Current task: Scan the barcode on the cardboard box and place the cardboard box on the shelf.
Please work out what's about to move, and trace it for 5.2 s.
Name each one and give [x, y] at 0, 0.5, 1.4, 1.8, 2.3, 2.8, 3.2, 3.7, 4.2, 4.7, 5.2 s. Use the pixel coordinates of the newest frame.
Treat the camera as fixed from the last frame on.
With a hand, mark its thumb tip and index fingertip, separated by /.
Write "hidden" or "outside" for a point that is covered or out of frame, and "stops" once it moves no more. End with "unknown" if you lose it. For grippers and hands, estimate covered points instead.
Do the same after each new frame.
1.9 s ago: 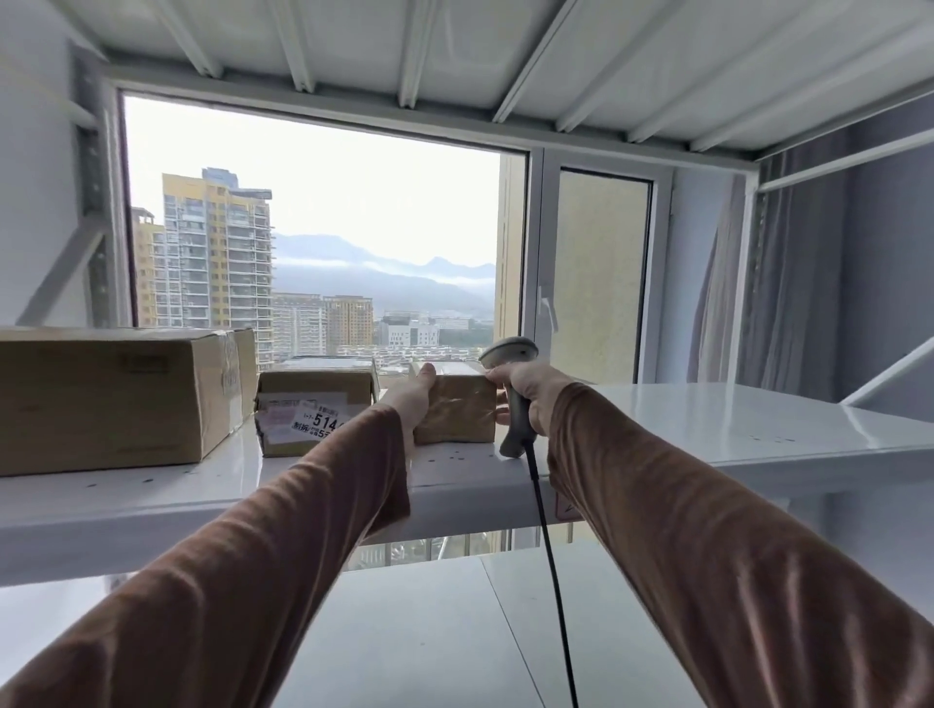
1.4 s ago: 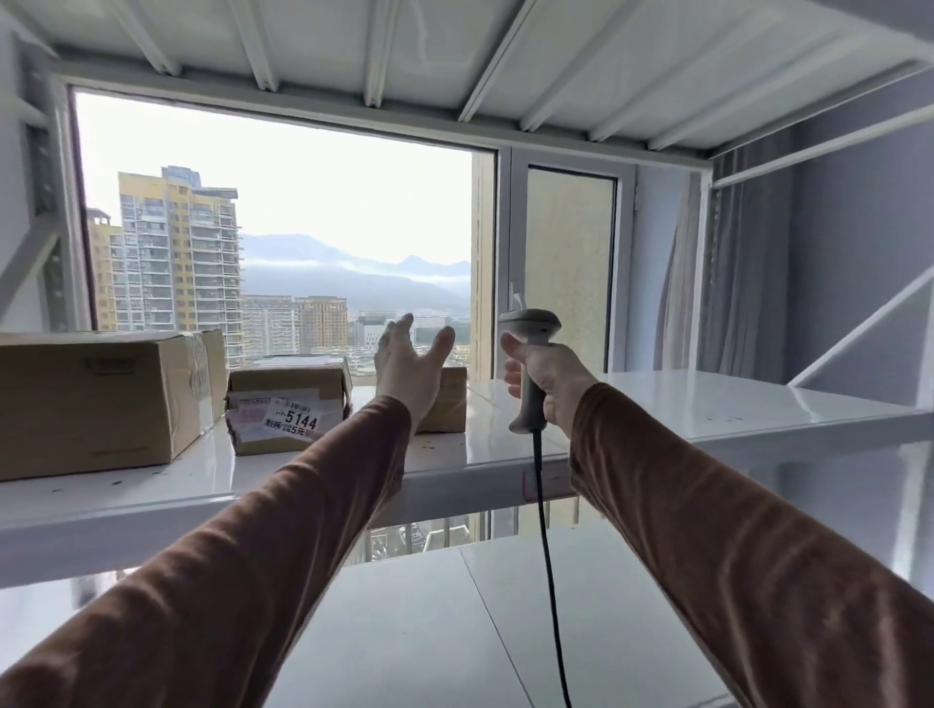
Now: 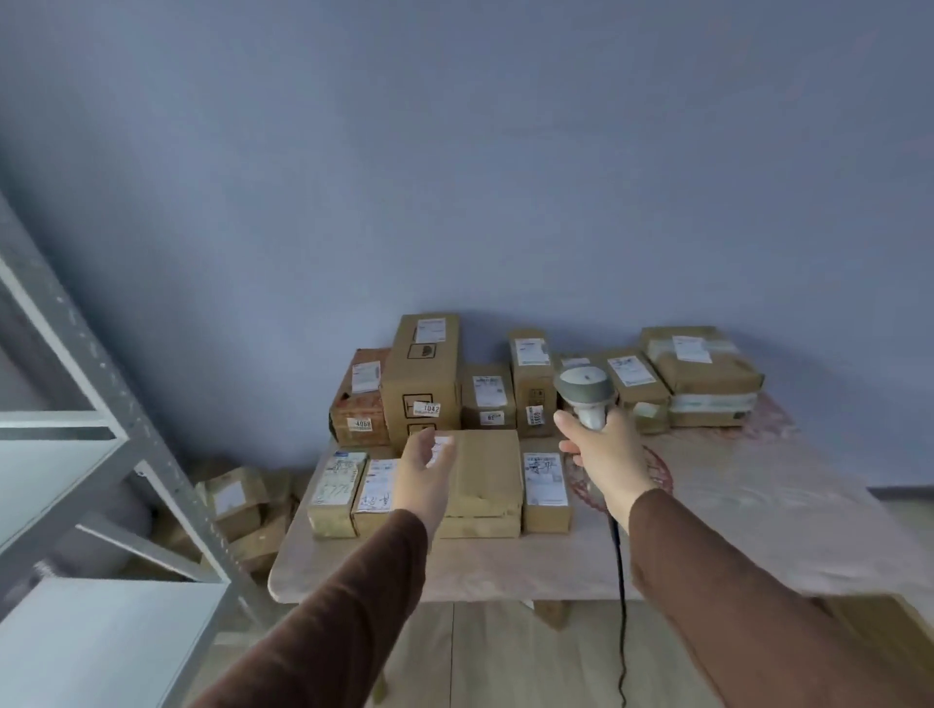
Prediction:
gray corded barcode scanner: [588, 409] [611, 468] [610, 491] [669, 426] [820, 236] [893, 133] [903, 122] [919, 111] [849, 107] [527, 112] hidden
small cardboard box with scribbled white label: [544, 489] [544, 489] [565, 491] [618, 414] [739, 220] [766, 124] [764, 122] [771, 117] [711, 69] [390, 41] hidden
left hand: [451, 435]/[433, 426] [544, 465]/[532, 445] [556, 489]/[546, 493] [610, 422]/[588, 406] [733, 248]/[699, 232] [758, 154]/[714, 128] [761, 153]/[712, 123] [771, 146]/[717, 118] [698, 95]/[644, 85] [351, 59]/[328, 59] unknown
right hand: [557, 412]/[565, 410] [586, 468]/[590, 469] [589, 493]/[593, 493] [642, 428]/[647, 422] [782, 240]/[786, 232] [863, 118]/[856, 132] [882, 97]/[866, 111] [891, 87]/[877, 97] [810, 84]/[814, 92] [479, 81]/[481, 97] unknown

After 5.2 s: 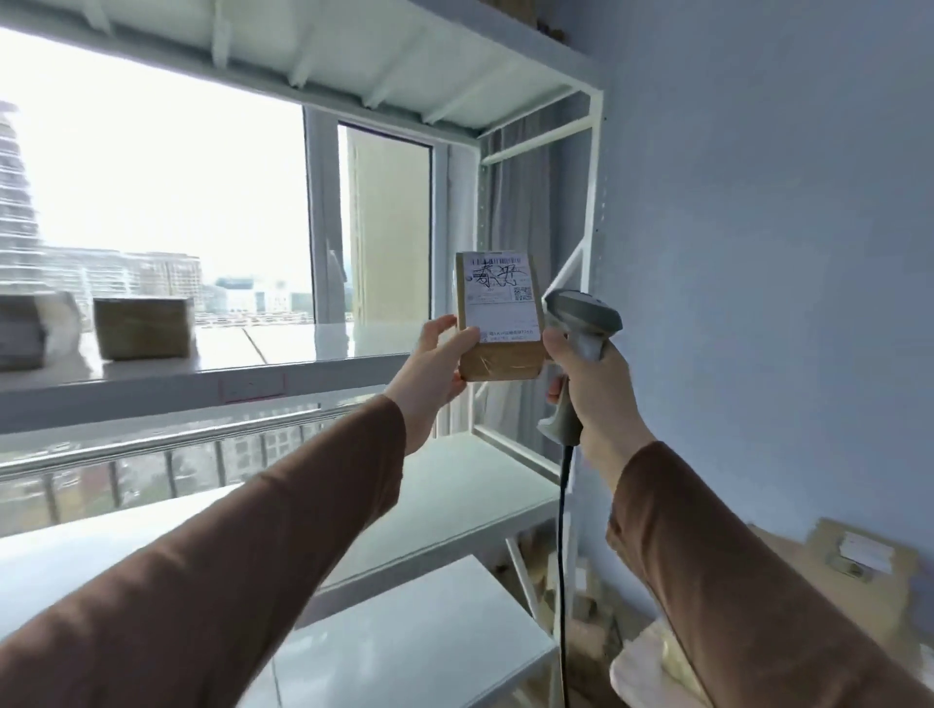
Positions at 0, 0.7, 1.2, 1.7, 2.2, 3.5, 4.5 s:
gray corded barcode scanner: [581, 347] [321, 294] [300, 308] [288, 309] [316, 292] outside outside
small cardboard box with scribbled white label: [499, 315] [255, 286] [242, 313] [230, 319] [247, 328] hidden hidden
left hand: [476, 330]/[466, 321] [245, 281]/[248, 293] [232, 293]/[230, 309] [216, 293]/[203, 309] [242, 266]/[211, 249] [837, 622]/[805, 597] [780, 679]/[778, 682]
right hand: [546, 328]/[553, 336] [290, 275]/[302, 290] [265, 299]/[276, 309] [258, 307]/[269, 317] [295, 284]/[300, 292] outside outside

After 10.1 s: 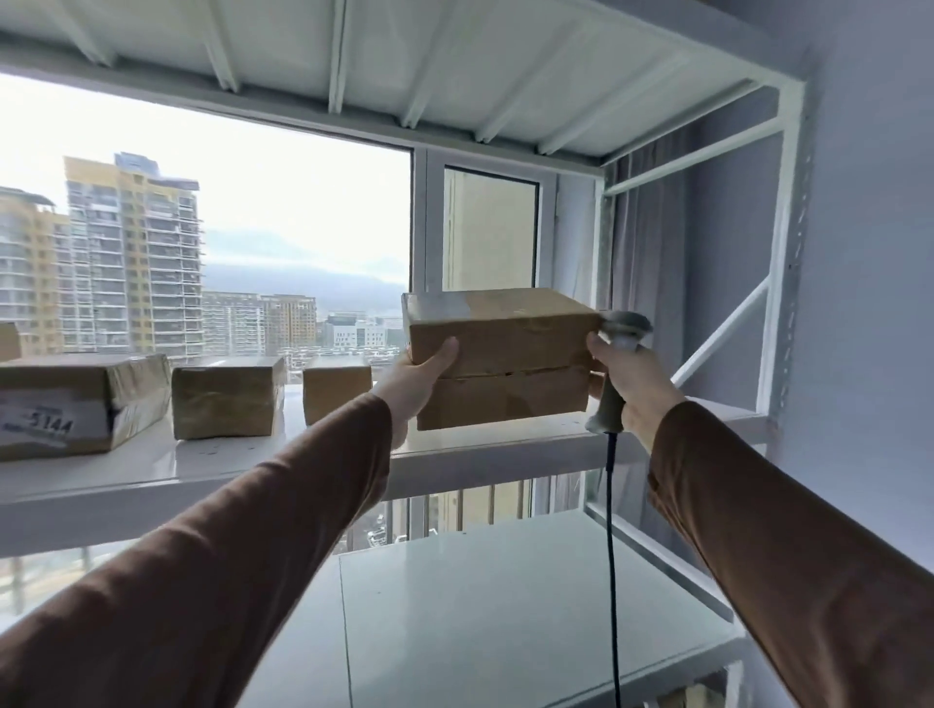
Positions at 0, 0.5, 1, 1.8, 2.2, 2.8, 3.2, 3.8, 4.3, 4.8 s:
gray corded barcode scanner: [619, 358] [565, 368] [556, 366] [929, 533] outside outside outside outside hidden hidden
wide flat cardboard box with white label: [501, 356] [470, 373] [464, 373] stops
left hand: [460, 332]/[450, 348] [440, 343]/[407, 361] [430, 342]/[373, 340] [758, 508]/[700, 444] outside outside outside outside outside unknown
right hand: [586, 336]/[590, 340] [533, 361]/[536, 359] [525, 353]/[534, 364] [853, 510]/[885, 512] outside outside outside outside outside unknown

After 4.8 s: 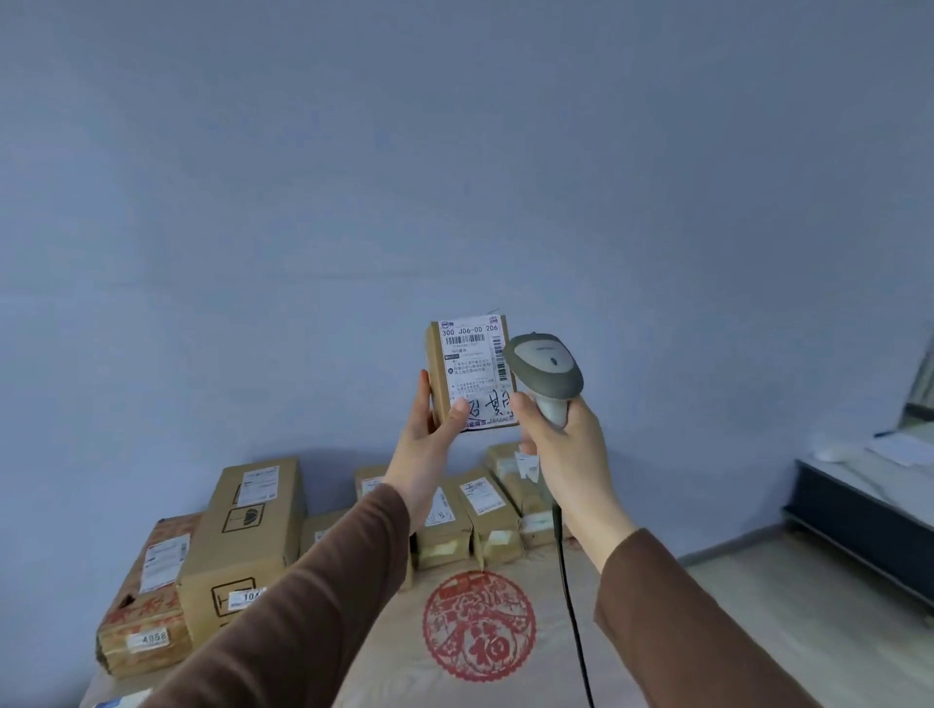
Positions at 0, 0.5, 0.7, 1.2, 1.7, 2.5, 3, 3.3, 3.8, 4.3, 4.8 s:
gray corded barcode scanner: [549, 397] [650, 382] [660, 382] [644, 376] [476, 325] hidden hidden hidden hidden hidden outside
small cardboard box with two-barcode label: [471, 372] [540, 354] [551, 356] [539, 349] [339, 308] hidden hidden hidden hidden hidden hidden
left hand: [467, 399]/[433, 363] [550, 385]/[504, 343] [562, 386]/[518, 343] [549, 378]/[501, 337] [328, 330]/[285, 306] unknown
right hand: [515, 391]/[520, 391] [618, 371]/[620, 386] [629, 367]/[631, 388] [616, 360]/[611, 376] [433, 318]/[446, 320] unknown

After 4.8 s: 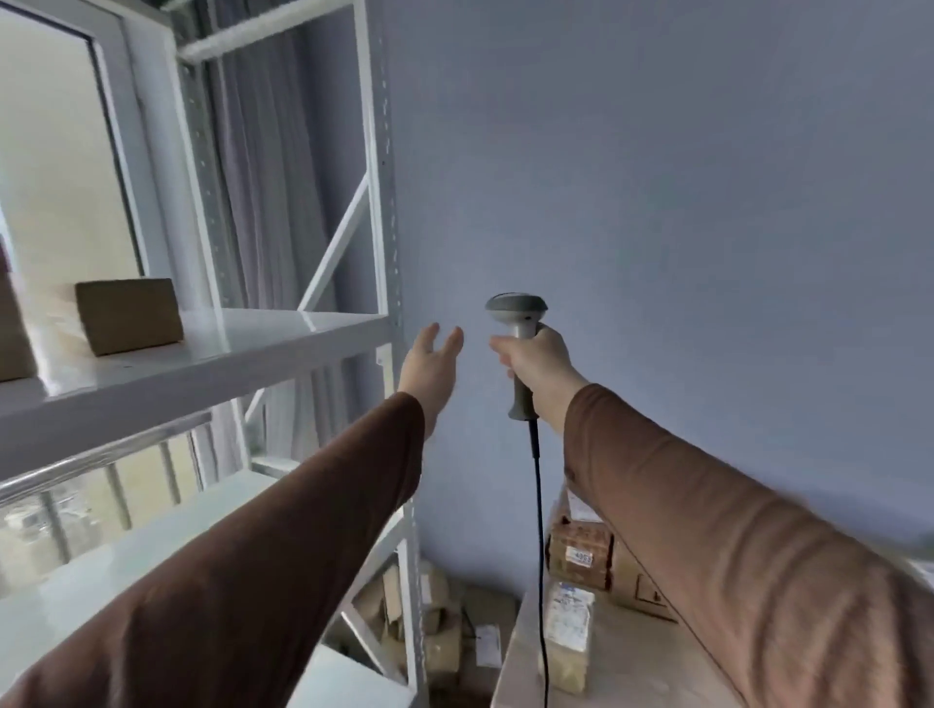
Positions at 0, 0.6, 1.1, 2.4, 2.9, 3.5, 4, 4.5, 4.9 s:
gray corded barcode scanner: [521, 339] [675, 562] [640, 652] outside outside outside outside [801, 296] [497, 229]
small yellow-taped box marked 8772: [569, 634] [569, 634] [569, 634] outside outside outside outside [670, 276] [408, 240]
left hand: [458, 329]/[436, 322] [583, 537]/[559, 531] [560, 630]/[536, 626] outside outside outside outside [693, 281]/[656, 277] [404, 222]/[400, 257]
right hand: [490, 342]/[501, 341] [648, 566]/[661, 565] [611, 649]/[629, 652] outside outside outside outside [773, 277]/[760, 285] [463, 218]/[466, 226]

